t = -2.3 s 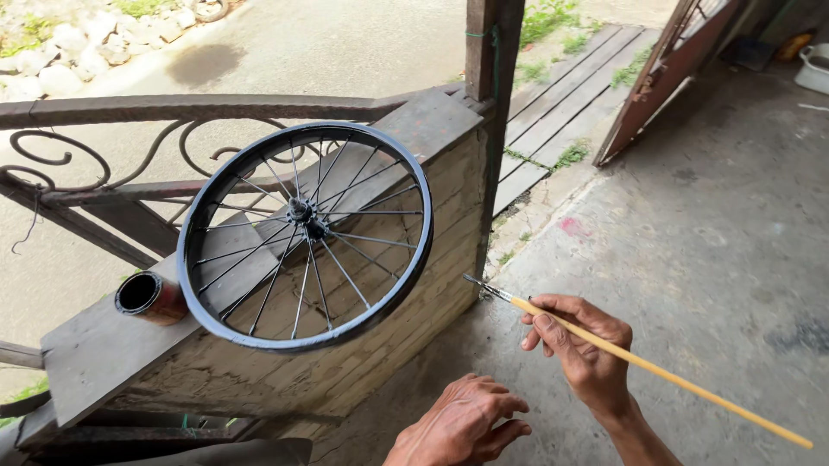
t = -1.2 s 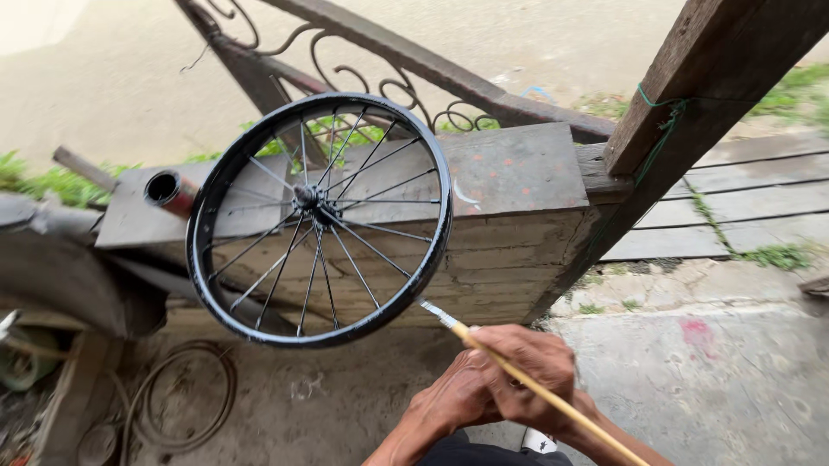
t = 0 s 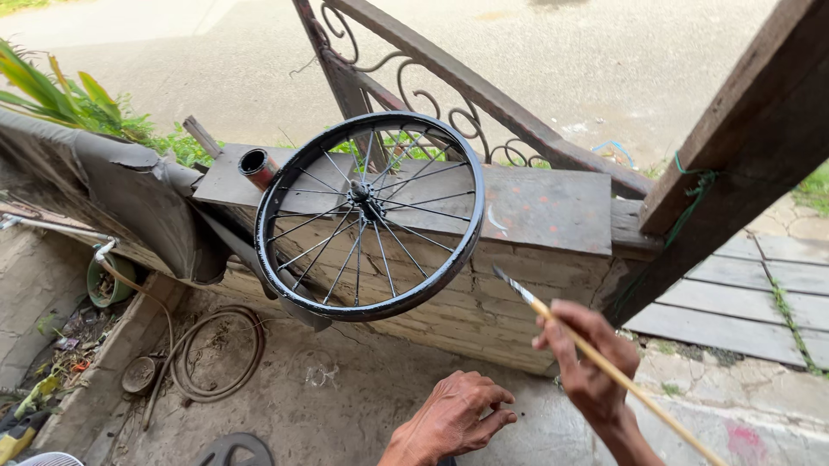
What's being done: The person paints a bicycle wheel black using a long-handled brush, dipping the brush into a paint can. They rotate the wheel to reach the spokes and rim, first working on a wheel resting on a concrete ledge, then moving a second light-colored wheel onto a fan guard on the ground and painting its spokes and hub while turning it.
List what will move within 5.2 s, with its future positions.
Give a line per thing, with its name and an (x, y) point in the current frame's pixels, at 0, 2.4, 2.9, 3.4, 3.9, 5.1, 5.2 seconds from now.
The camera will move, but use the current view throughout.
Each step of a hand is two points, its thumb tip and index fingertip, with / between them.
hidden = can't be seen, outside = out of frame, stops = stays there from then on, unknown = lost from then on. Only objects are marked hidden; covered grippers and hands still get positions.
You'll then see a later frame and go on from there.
long wooden paintbrush: (614, 371) hidden outside outside (470, 457) outside outside
small can of black paint: (260, 168) (308, 209) (305, 223) (291, 242) (291, 242) hidden hidden
left hand: (511, 419)/(506, 404) (310, 231)/(300, 184) (321, 246)/(308, 201) (309, 273)/(279, 215) (242, 368)/(223, 360) outside outside

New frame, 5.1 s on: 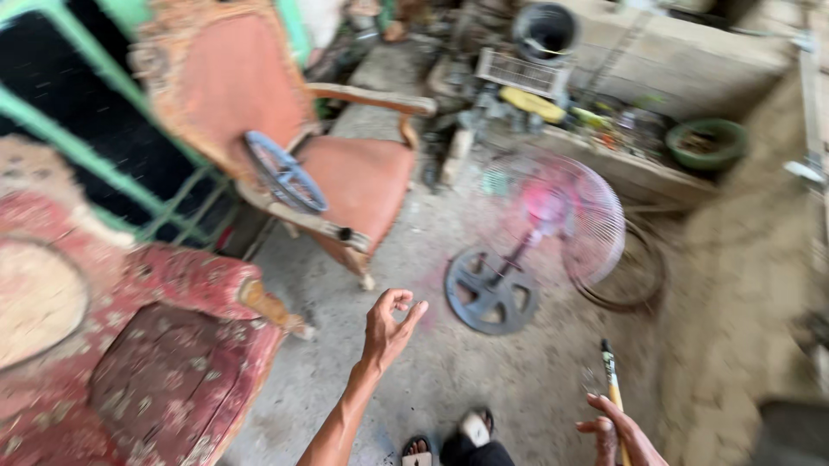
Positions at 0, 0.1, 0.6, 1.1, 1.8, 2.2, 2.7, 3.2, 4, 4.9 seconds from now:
long wooden paintbrush: (618, 412) (611, 372) (569, 229) (509, 181) (458, 178) (479, 211) (626, 228) (687, 262) (658, 250) (667, 248)
light blue spoked bicycle wheel: (286, 172) (286, 172) (286, 172) (296, 178) (298, 191) (327, 173) (416, 140) (552, 211) (547, 221) (548, 223)
left hand: (425, 305)/(409, 296) (412, 286)/(397, 280) (333, 203)/(312, 211) (295, 139)/(261, 151) (291, 150)/(272, 149) (334, 126)/(312, 128) (389, 101)/(387, 93) (515, 148)/(512, 150) (522, 163)/(520, 166) (511, 163)/(507, 172)
right hand: (607, 412)/(600, 396) (599, 374)/(593, 360) (551, 227)/(550, 218) (496, 180)/(499, 172) (444, 172)/(447, 163) (463, 197)/(464, 182) (616, 190)/(624, 180) (695, 219)/(698, 219) (671, 206)/(679, 208) (659, 207)/(685, 205)

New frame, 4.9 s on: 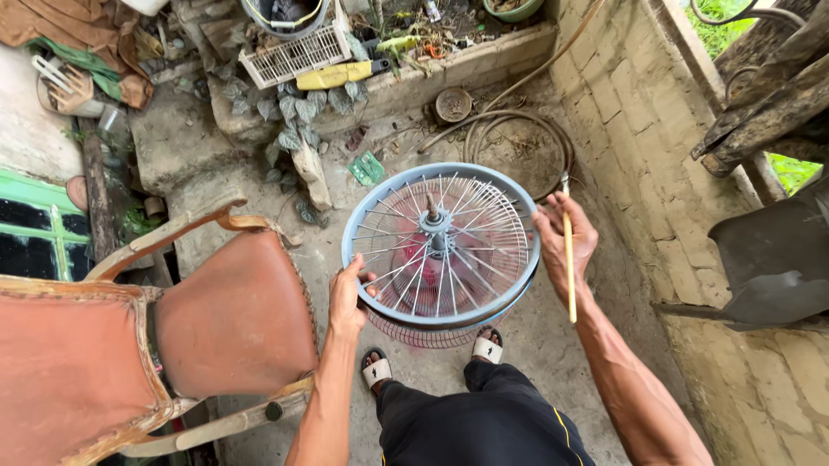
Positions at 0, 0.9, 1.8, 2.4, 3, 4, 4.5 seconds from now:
long wooden paintbrush: (569, 250) (554, 271) (550, 290) (560, 282) (561, 291) (560, 293) (554, 294)
light blue spoked bicycle wheel: (440, 246) (435, 264) (432, 280) (440, 271) (441, 277) (447, 283) (448, 288)
left hand: (357, 249)/(362, 256) (361, 273)/(361, 284) (366, 293)/(366, 292) (369, 284)/(368, 283) (371, 295)/(362, 289) (381, 294)/(365, 284) (386, 301)/(376, 290)
right hand: (533, 208)/(554, 183) (518, 232)/(544, 209) (512, 257)/(532, 231) (521, 246)/(541, 218) (524, 256)/(544, 231) (528, 256)/(551, 237) (523, 258)/(544, 239)

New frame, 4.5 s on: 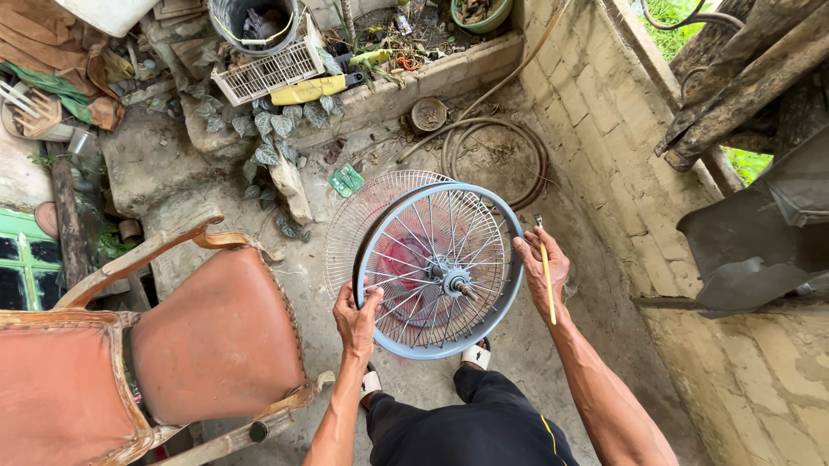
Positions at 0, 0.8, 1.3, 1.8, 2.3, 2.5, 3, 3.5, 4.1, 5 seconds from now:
long wooden paintbrush: (547, 271) (546, 276) (585, 308) (663, 400) outside outside outside outside outside outside
light blue spoked bicycle wheel: (440, 269) (439, 271) (439, 271) (440, 222) stops
left hand: (378, 289)/(368, 279) (387, 286)/(375, 276) (381, 283)/(357, 265) (438, 280)/(396, 240) (703, 373)/(710, 298) outside outside outside outside outside
right hand: (514, 236)/(534, 218) (516, 241)/(536, 227) (572, 265)/(570, 249) (664, 343)/(659, 328) outside outside outside outside outside outside

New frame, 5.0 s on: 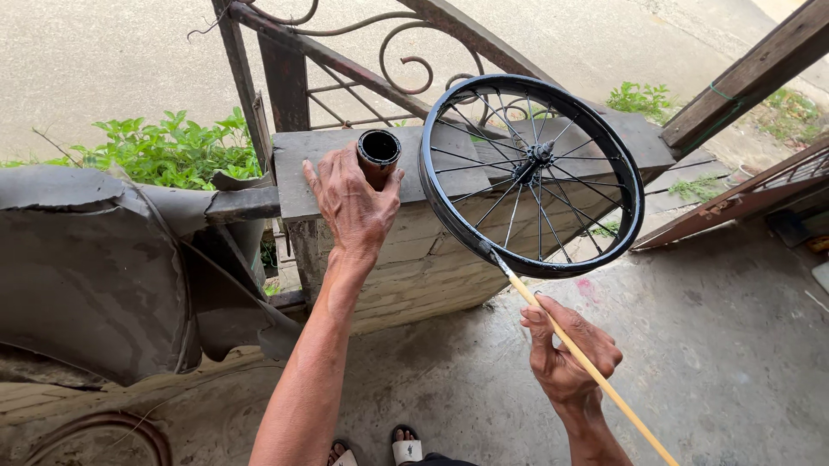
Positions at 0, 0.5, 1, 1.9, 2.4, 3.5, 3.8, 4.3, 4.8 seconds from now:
long wooden paintbrush: (589, 366) (578, 366) (624, 394) (701, 390) (689, 380) outside outside outside outside
small can of black paint: (378, 157) (379, 158) (379, 155) (354, 252) (367, 343) outside outside outside outside
left hand: (401, 175)/(360, 146) (402, 177)/(359, 145) (396, 174)/(356, 145) (351, 259)/(305, 237) (360, 345)/(310, 330) outside outside outside outside
right hand: (534, 308)/(542, 295) (522, 305)/(530, 293) (573, 334)/(581, 322) (641, 324)/(638, 313) (648, 335)/(641, 325) outside outside outside outside

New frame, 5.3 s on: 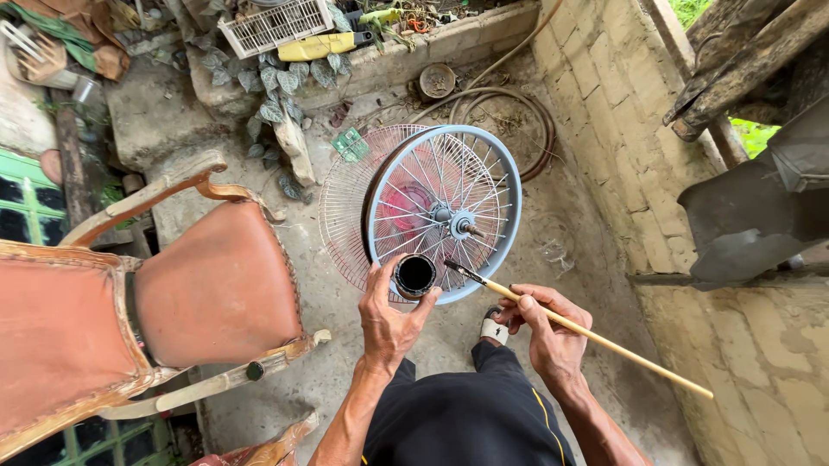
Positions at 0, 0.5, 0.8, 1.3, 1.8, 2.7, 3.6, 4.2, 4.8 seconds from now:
long wooden paintbrush: (579, 329) (579, 314) (582, 260) (541, 202) (518, 204) (520, 204) (512, 208) (514, 186) (519, 189)
small can of black paint: (413, 277) (389, 278) (394, 270) (396, 263) (387, 262) (386, 263) (392, 263) stops
left hand: (436, 290)/(406, 258) (409, 291)/(380, 254) (416, 280)/(381, 248) (419, 269)/(379, 244) (412, 270)/(369, 245) (412, 271)/(371, 246) (418, 271)/(376, 244) stops
right hand: (525, 298)/(516, 288) (528, 274)/(528, 264) (520, 236)/(522, 228) (490, 208)/(488, 200) (472, 216)/(470, 208) (475, 212)/(471, 204) (473, 214)/(468, 204) (474, 204)/(470, 197) (476, 207)/(471, 199)

